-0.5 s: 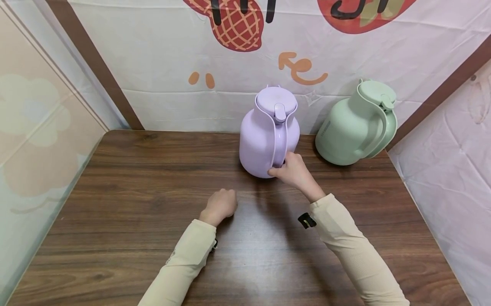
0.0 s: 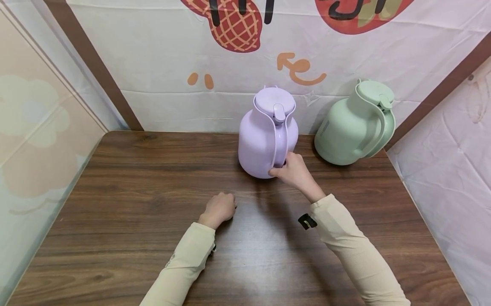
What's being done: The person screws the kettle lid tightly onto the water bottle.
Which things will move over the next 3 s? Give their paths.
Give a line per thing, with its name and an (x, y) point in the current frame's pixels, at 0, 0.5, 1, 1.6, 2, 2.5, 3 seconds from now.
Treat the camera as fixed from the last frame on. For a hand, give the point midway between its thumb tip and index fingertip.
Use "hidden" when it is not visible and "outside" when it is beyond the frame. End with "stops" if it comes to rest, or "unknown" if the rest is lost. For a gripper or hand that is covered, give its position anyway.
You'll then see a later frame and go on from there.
purple thermos kettle: (268, 136) (270, 136) (275, 134) (289, 130) (295, 128) (298, 125) hidden
right hand: (263, 167) (262, 166) (268, 163) (279, 160) (286, 156) (291, 152) unknown

